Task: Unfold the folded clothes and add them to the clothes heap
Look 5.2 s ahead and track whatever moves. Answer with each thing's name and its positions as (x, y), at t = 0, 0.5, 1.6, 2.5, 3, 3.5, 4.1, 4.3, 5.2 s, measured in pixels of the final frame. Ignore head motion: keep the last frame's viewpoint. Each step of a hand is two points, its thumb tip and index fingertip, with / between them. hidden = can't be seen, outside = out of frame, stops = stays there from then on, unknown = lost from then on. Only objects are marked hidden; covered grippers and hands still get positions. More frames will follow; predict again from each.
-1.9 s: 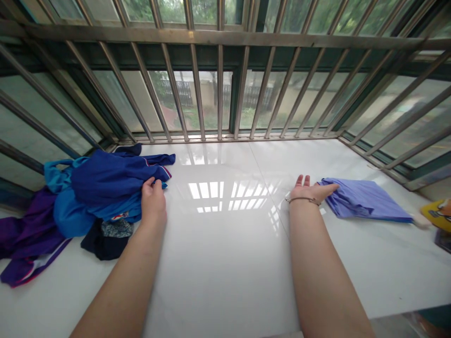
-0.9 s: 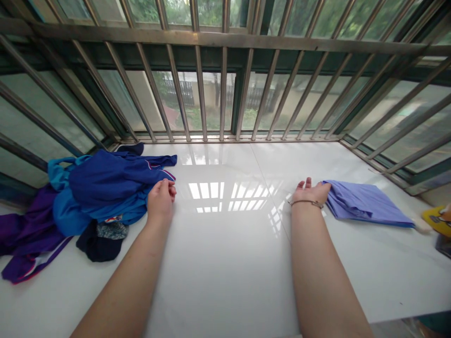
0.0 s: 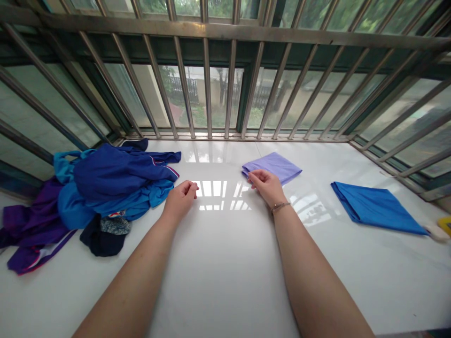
lavender T-shirt: (273, 168) (268, 172) (226, 198) (217, 206) (216, 219) (224, 200) (230, 205) (227, 210) (171, 173)
left hand: (197, 184)/(197, 191) (200, 188)/(199, 195) (192, 179)/(189, 175) (173, 174)/(186, 173) (215, 203)/(211, 188) (171, 172)/(189, 173) (231, 234)/(229, 203) (235, 227)/(240, 218) (199, 191)/(192, 195)
right hand: (249, 176)/(250, 177) (252, 176)/(257, 181) (270, 167)/(270, 163) (253, 173)/(250, 176) (248, 180)/(244, 182) (269, 165)/(264, 169) (257, 214)/(250, 210) (252, 220)/(230, 219) (308, 171)/(298, 163)

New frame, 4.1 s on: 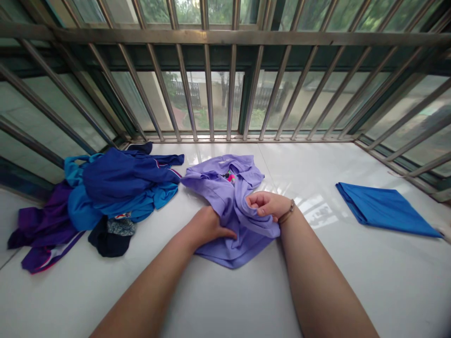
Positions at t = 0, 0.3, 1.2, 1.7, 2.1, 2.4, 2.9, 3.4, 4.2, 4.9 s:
lavender T-shirt: (231, 207) (228, 211) (173, 175) (179, 174) (174, 172) (167, 177) stops
two-tone blue T-shirt: (383, 208) (383, 208) (383, 208) (388, 209) (357, 199) (303, 175) (264, 166) (226, 216) (219, 222) (214, 219)
left hand: (233, 236)/(231, 204) (236, 228)/(242, 219) (200, 192)/(194, 197) (190, 180)/(177, 171) (173, 182)/(147, 170) (195, 191)/(191, 185) (193, 183)/(189, 175) (212, 204)/(213, 186) (206, 185)/(207, 188) (203, 189)/(198, 187)
right hand: (258, 215)/(252, 211) (253, 221)/(232, 220) (310, 172)/(300, 164) (349, 191)/(357, 188) (312, 175)/(317, 172) (275, 174)/(279, 170) (254, 180)/(258, 172) (247, 186)/(245, 190) (252, 173)/(251, 174) (247, 181)/(249, 176)

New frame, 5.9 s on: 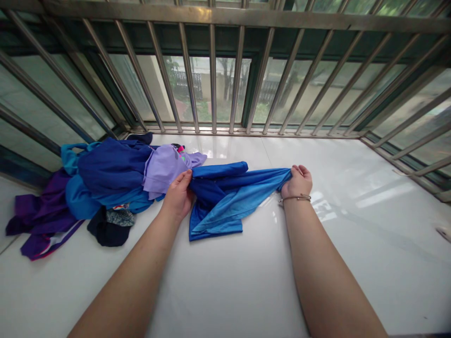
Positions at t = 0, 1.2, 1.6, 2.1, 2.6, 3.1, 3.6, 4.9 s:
two-tone blue T-shirt: (227, 195) (238, 181) (246, 198) (189, 169) (156, 177) stops
left hand: (194, 170)/(194, 174) (177, 165)/(172, 170) (232, 217)/(230, 183) (187, 177)/(175, 166) (231, 208)/(225, 212) (254, 234)/(246, 220) (240, 220)/(237, 227) (217, 186)/(210, 198)
right hand: (291, 164)/(296, 162) (281, 158)/(277, 162) (265, 191)/(261, 190) (263, 168)/(253, 173) (247, 172)/(249, 176) (226, 185)/(229, 188) (224, 181)/(227, 186) (232, 186)/(233, 175)

